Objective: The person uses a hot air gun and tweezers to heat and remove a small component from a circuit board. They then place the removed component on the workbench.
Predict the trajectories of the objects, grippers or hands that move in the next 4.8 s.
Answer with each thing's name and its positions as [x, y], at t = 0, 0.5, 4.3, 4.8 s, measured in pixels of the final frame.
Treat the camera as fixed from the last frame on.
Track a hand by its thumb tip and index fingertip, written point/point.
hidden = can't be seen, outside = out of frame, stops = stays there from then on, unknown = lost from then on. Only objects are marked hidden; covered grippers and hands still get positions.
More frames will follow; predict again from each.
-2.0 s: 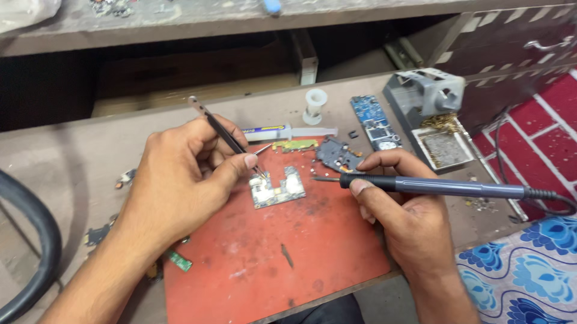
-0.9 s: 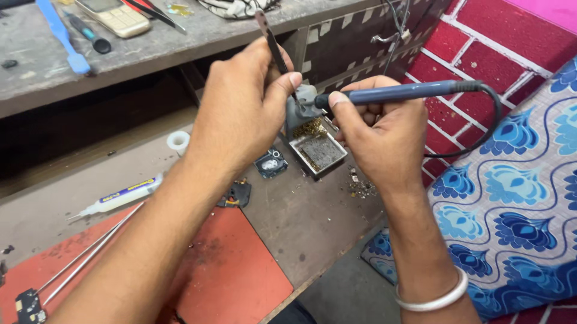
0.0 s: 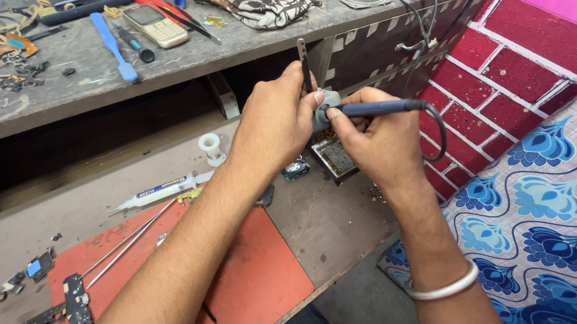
blue-handled soldering iron: [368, 109] [368, 121] hidden [282, 157]
right hand: [333, 112]/[341, 109] [332, 122]/[346, 102] outside unknown

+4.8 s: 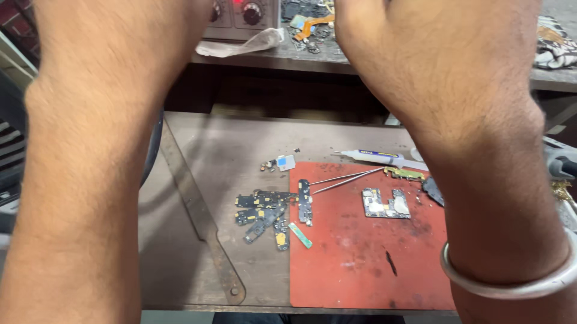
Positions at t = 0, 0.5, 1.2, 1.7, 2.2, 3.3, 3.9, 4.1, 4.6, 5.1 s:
metal tweezers: hidden hidden [382, 64] [468, 162] [442, 197] [434, 197] stops
black hot air gun with hose: hidden [28, 203] [308, 73] [313, 104] [322, 115] [324, 121] [329, 121] [320, 121] [328, 123] [328, 120]

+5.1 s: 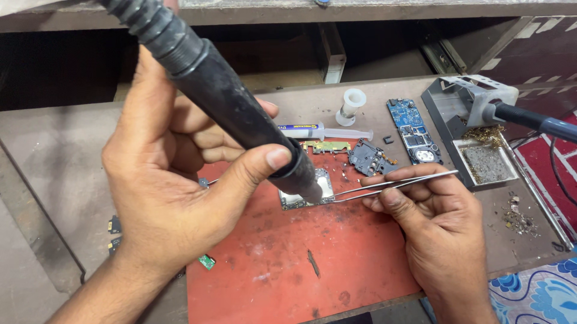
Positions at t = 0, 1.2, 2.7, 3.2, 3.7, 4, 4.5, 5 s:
black hot air gun with hose: [234, 104] [218, 102] [222, 104] [229, 104] [229, 107] [220, 105] [218, 100] [218, 101]
left hand: [276, 145]/[164, 17] [262, 137]/[142, 7] [269, 142]/[150, 10] [273, 141]/[155, 11] [270, 142]/[158, 23] [266, 139]/[153, 21] [262, 137]/[148, 18] [262, 139]/[150, 23]

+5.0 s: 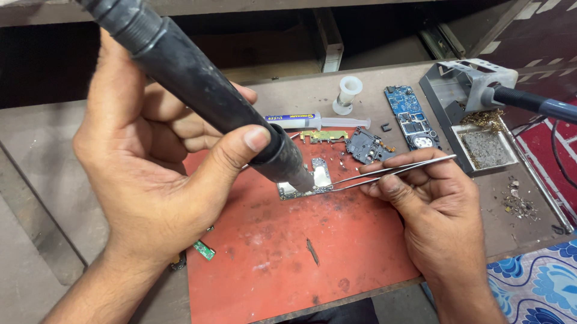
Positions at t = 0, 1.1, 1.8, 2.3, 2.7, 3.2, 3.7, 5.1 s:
black hot air gun with hose: [207, 88] [220, 95] [215, 93] [212, 90] [213, 90] [215, 93] [216, 93] [208, 91]
left hand: [255, 127]/[133, 6] [264, 134]/[144, 10] [258, 130]/[136, 9] [255, 125]/[133, 3] [256, 126]/[137, 5] [259, 130]/[140, 3] stops

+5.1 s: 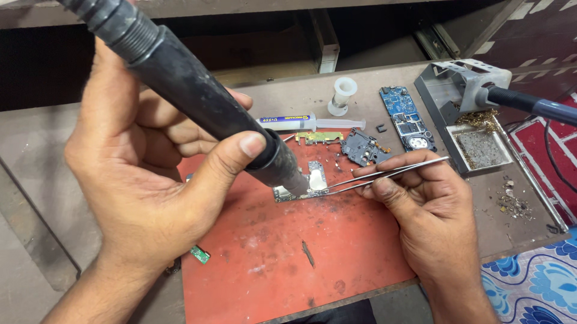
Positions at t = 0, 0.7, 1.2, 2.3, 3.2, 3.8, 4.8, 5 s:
black hot air gun with hose: [204, 94] [217, 99] [216, 101] [211, 98] [213, 98] [208, 95] [214, 101] [205, 97]
left hand: [253, 133]/[126, 10] [261, 137]/[138, 12] [262, 137]/[140, 11] [257, 133]/[135, 10] [259, 134]/[136, 9] [251, 131]/[130, 12] [258, 138]/[136, 14] [255, 136]/[128, 10]

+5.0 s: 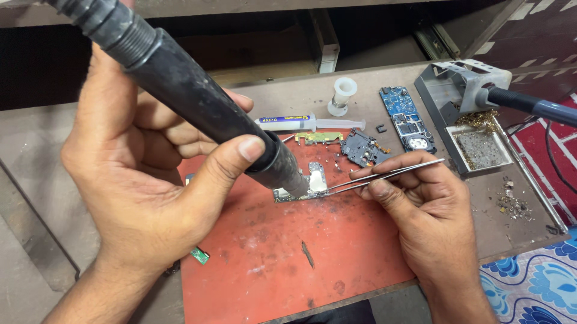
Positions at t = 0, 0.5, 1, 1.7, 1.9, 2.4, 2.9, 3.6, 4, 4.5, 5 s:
black hot air gun with hose: [203, 96] [211, 101] [210, 100] [208, 98] [210, 99] [218, 103] [211, 101] [222, 103] [206, 95] stops
left hand: [254, 136]/[124, 8] [255, 136]/[129, 6] [255, 137]/[131, 7] [255, 135]/[130, 8] [255, 136]/[131, 8] [263, 140]/[137, 10] [259, 139]/[136, 10] [266, 140]/[142, 6] [251, 131]/[132, 10] [252, 134]/[130, 10] [253, 136]/[133, 12]

